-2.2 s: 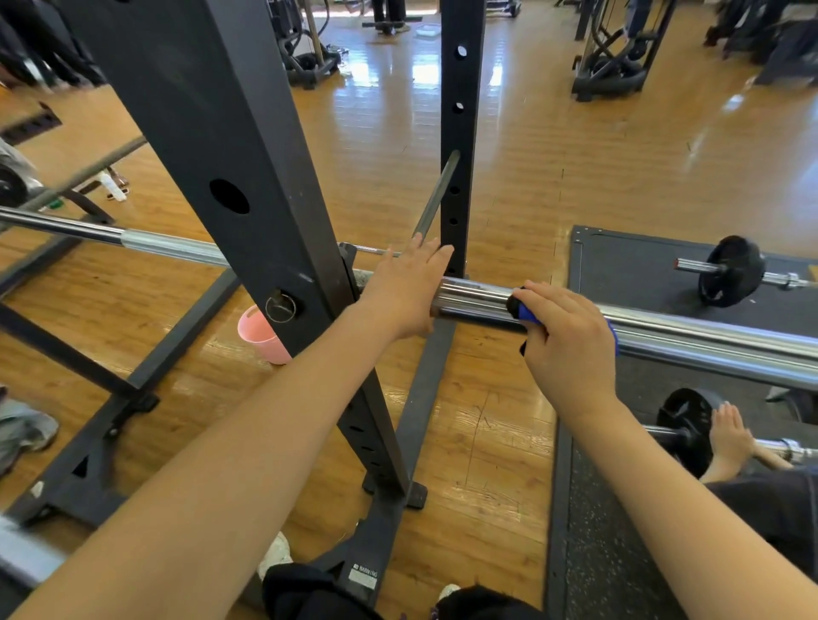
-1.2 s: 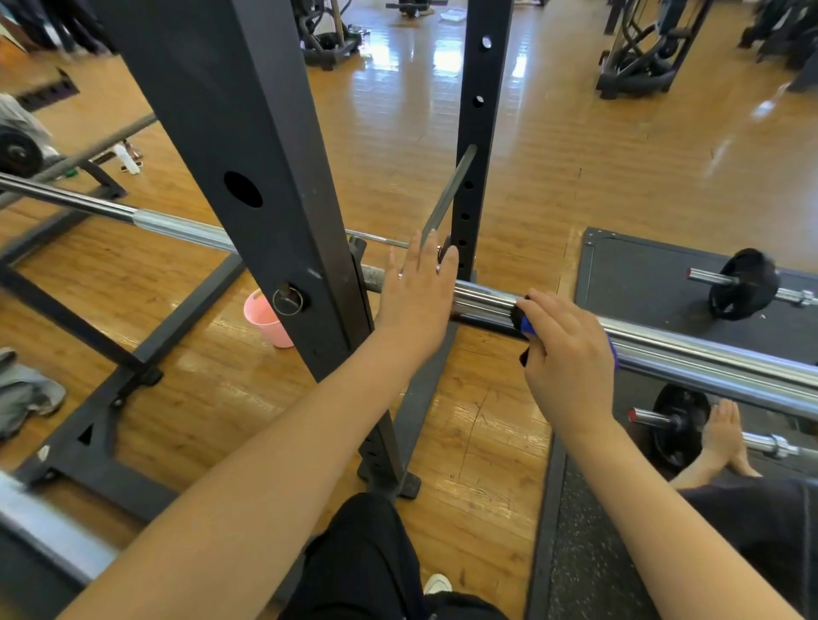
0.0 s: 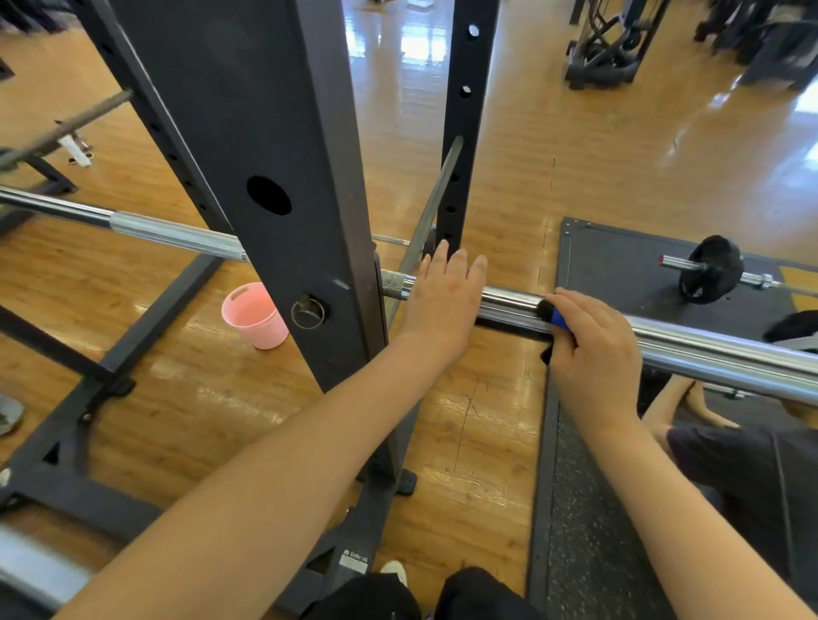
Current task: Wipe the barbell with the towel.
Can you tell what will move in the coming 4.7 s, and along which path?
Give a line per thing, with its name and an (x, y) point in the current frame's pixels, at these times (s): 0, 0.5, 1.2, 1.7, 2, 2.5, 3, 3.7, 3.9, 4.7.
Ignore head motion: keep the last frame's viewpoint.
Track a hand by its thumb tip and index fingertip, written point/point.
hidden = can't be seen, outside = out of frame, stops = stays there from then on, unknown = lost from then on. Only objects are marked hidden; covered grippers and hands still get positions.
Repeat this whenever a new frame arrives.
blue towel: (556, 318) (541, 323) (551, 324) (555, 322) (578, 333) (559, 332) (586, 325) (609, 331) (592, 324) (594, 335)
left hand: (455, 307)/(479, 240) (454, 306)/(470, 236) (450, 306)/(474, 254) (465, 306)/(479, 237) (456, 309)/(468, 252) (487, 322)/(508, 274) (519, 323)/(542, 257) (531, 324)/(543, 282) (534, 323)/(542, 285) (523, 323)/(534, 289)
right hand: (562, 319)/(554, 294) (552, 332)/(538, 301) (560, 333)/(549, 303) (565, 323)/(552, 298) (584, 335)/(574, 305) (573, 329)/(558, 302) (601, 324)/(582, 300) (617, 335)/(604, 307) (603, 329)/(589, 302) (605, 336)/(587, 307)

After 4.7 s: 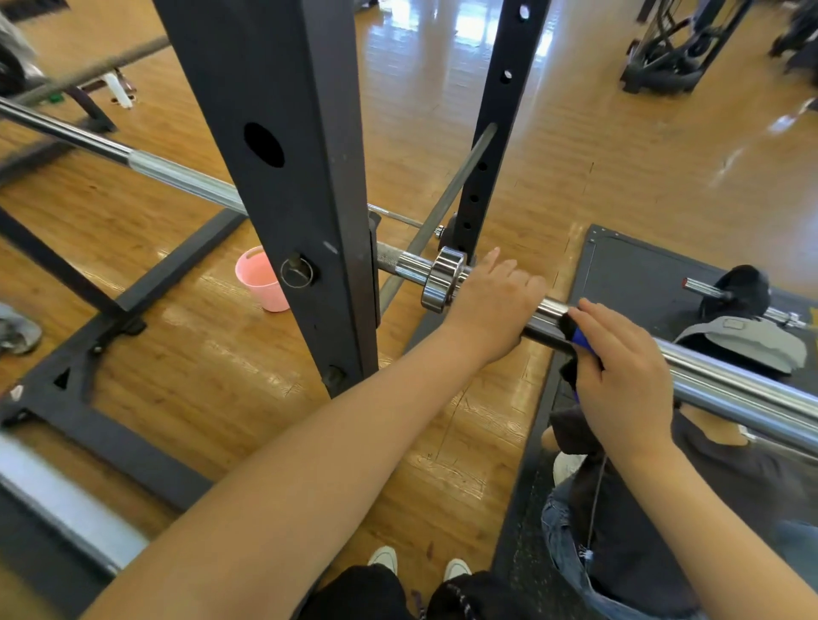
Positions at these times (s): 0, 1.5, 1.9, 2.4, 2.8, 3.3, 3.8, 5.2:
blue towel: (579, 337) (566, 337) (592, 343) (579, 337) (575, 347) (583, 356) (587, 361) (636, 369)
left hand: (513, 317)/(529, 284) (513, 324)/(523, 288) (516, 319)/(526, 282) (516, 319)/(526, 284) (514, 319)/(526, 281) (511, 333)/(525, 295) (503, 304)/(520, 267) (550, 344)/(559, 309)
right hand: (589, 340)/(577, 309) (578, 336)/(577, 308) (604, 348)/(601, 318) (590, 340)/(583, 311) (596, 348)/(579, 314) (601, 357)/(577, 325) (607, 370)/(586, 336) (652, 382)/(637, 347)

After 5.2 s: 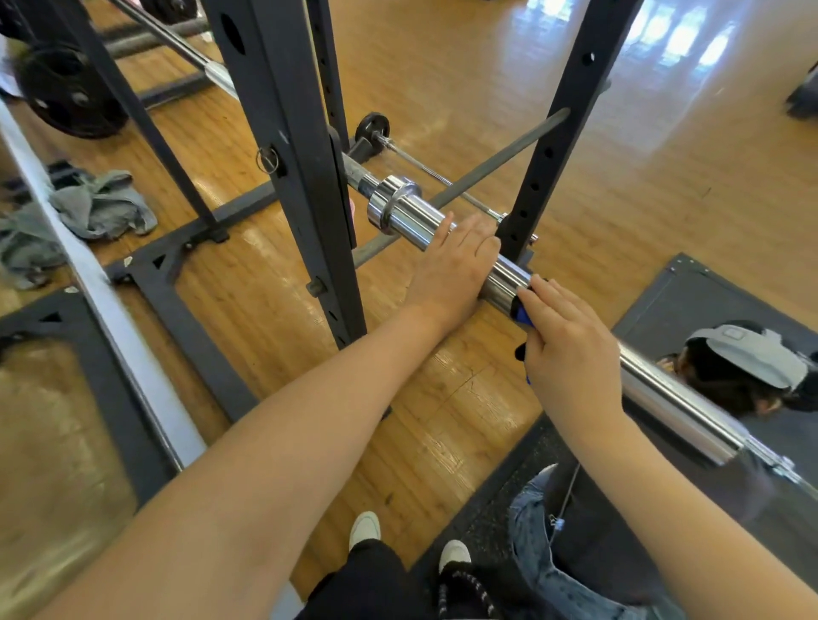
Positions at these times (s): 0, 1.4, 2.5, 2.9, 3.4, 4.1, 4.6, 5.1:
blue towel: (523, 314) (548, 327) (568, 340) (588, 344) (582, 343) (586, 361) (589, 368) (599, 369)
left hand: (472, 286)/(485, 253) (477, 271)/(490, 226) (487, 307)/(519, 244) (479, 271)/(504, 226) (474, 273)/(502, 214) (453, 251)/(474, 215) (463, 273)/(495, 216) (460, 265)/(493, 232)
right hand: (537, 333)/(527, 293) (560, 341)/(549, 304) (581, 356)/(576, 315) (600, 356)/(596, 318) (592, 356)/(587, 319) (606, 366)/(593, 331) (604, 381)/(593, 337) (611, 386)/(595, 343)

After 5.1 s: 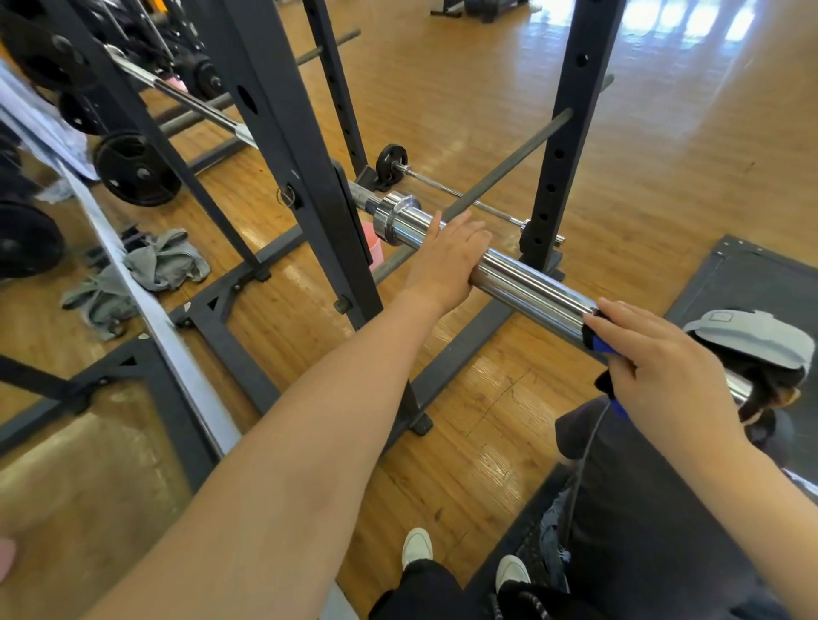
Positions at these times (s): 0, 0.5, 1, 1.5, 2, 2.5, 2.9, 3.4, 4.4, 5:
blue towel: (598, 343) (614, 359) (606, 348) (598, 340) (595, 338) (609, 354) (607, 352) (621, 367) (634, 372) (631, 339)
left hand: (461, 264)/(488, 230) (463, 265)/(490, 233) (466, 267)/(490, 232) (464, 266)/(489, 237) (464, 264)/(489, 233) (463, 266)/(489, 232) (465, 264)/(492, 218) (488, 273)/(502, 239) (478, 276)/(498, 217) (476, 272)/(489, 208)
right hand: (613, 358)/(589, 318) (633, 370)/(607, 327) (618, 365)/(599, 322) (613, 357)/(590, 316) (611, 353)/(588, 313) (627, 368)/(603, 326) (628, 364)/(605, 323) (641, 367)/(619, 336) (652, 375)/(631, 338) (640, 345)/(638, 316)

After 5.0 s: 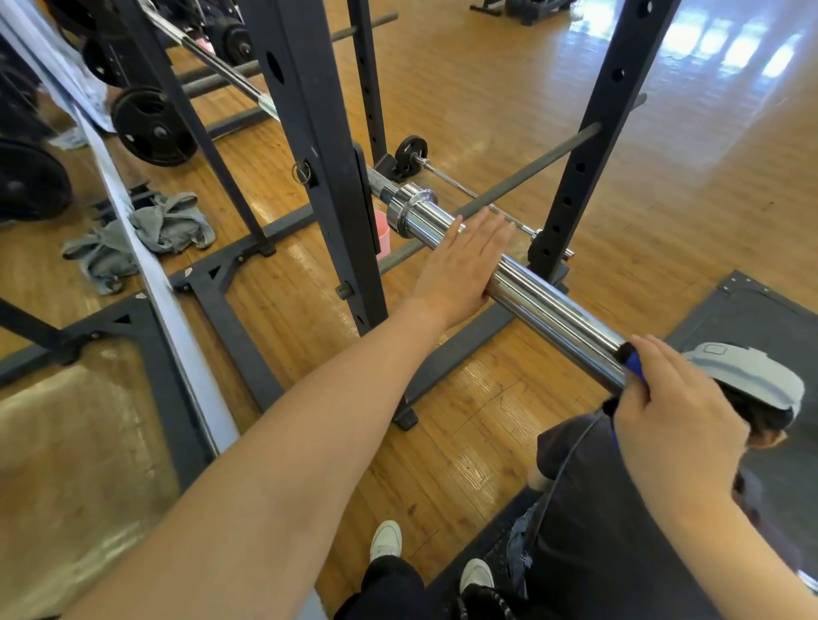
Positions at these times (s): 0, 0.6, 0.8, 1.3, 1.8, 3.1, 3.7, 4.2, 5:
blue towel: (633, 364) (514, 287) (481, 264) (433, 244) (345, 283) (283, 258) (239, 207) (256, 196) (301, 224)
left hand: (484, 276)/(507, 213) (426, 271)/(417, 207) (424, 279)/(418, 213) (399, 273)/(408, 209) (341, 293)/(330, 244) (280, 263)/(268, 242) (236, 209)/(231, 192) (245, 191)/(240, 177) (283, 221)/(279, 209)
right hand: (642, 372)/(643, 342) (527, 308)/(528, 274) (493, 287)/(495, 252) (450, 269)/(440, 223) (363, 307)/(341, 266) (285, 260)/(274, 241) (241, 209)/(238, 196) (263, 207)/(256, 193) (305, 230)/(301, 223)

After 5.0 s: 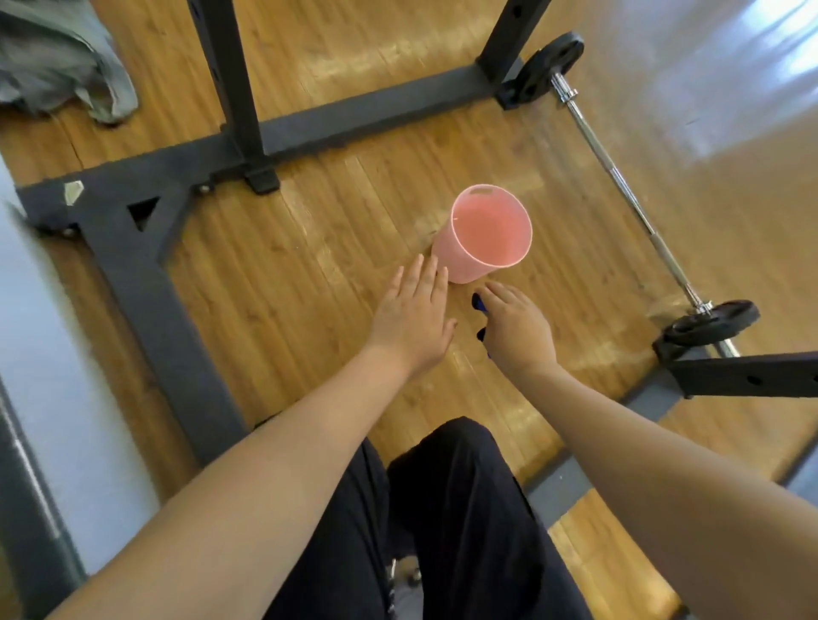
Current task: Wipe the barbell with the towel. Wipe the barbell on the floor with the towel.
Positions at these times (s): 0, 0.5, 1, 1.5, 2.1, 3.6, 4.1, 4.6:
blue towel: (479, 304) (526, 282) (590, 286) (594, 242) (653, 257) (625, 200) (608, 175) (610, 178)
left hand: (456, 309)/(441, 254) (513, 291)/(515, 254) (575, 279)/(582, 248) (578, 251)/(589, 224) (662, 235)/(676, 210) (608, 178)/(622, 155) stops
right hand: (490, 331)/(479, 303) (529, 301)/(526, 285) (589, 297)/(594, 278) (591, 260)/(597, 241) (642, 275)/(661, 253) (624, 213)/(628, 197) (610, 190)/(614, 172) (609, 193)/(615, 176)

